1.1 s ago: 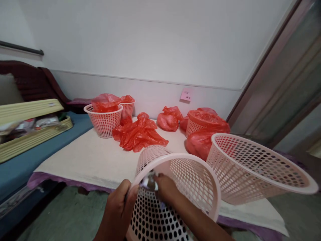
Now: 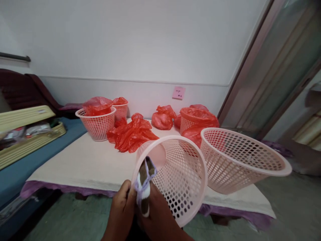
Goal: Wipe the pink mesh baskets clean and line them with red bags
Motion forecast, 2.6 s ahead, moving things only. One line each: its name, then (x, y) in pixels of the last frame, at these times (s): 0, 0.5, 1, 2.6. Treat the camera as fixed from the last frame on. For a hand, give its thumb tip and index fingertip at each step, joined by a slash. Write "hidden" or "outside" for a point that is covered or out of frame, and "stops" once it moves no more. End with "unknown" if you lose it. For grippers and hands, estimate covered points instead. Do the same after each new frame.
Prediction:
pink mesh basket: (170, 179) (170, 187) (172, 191) (164, 180)
brown and white striped cloth: (144, 185) (154, 196) (155, 178) (146, 204)
left hand: (136, 183)/(135, 196) (131, 180)/(130, 194) (139, 186)/(134, 200) (129, 171)/(126, 182)
right hand: (139, 206)/(135, 191) (168, 201)/(162, 199) (164, 170)/(162, 168) (154, 213)/(151, 211)

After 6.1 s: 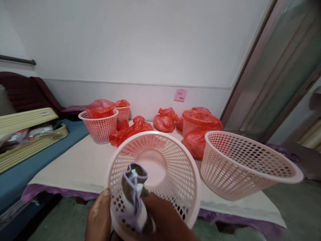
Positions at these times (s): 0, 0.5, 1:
pink mesh basket: (154, 181) (154, 173) (153, 166)
brown and white striped cloth: (135, 197) (124, 208) (138, 202)
right hand: (138, 218)/(136, 215) (141, 211)/(133, 207) (148, 202)/(158, 215)

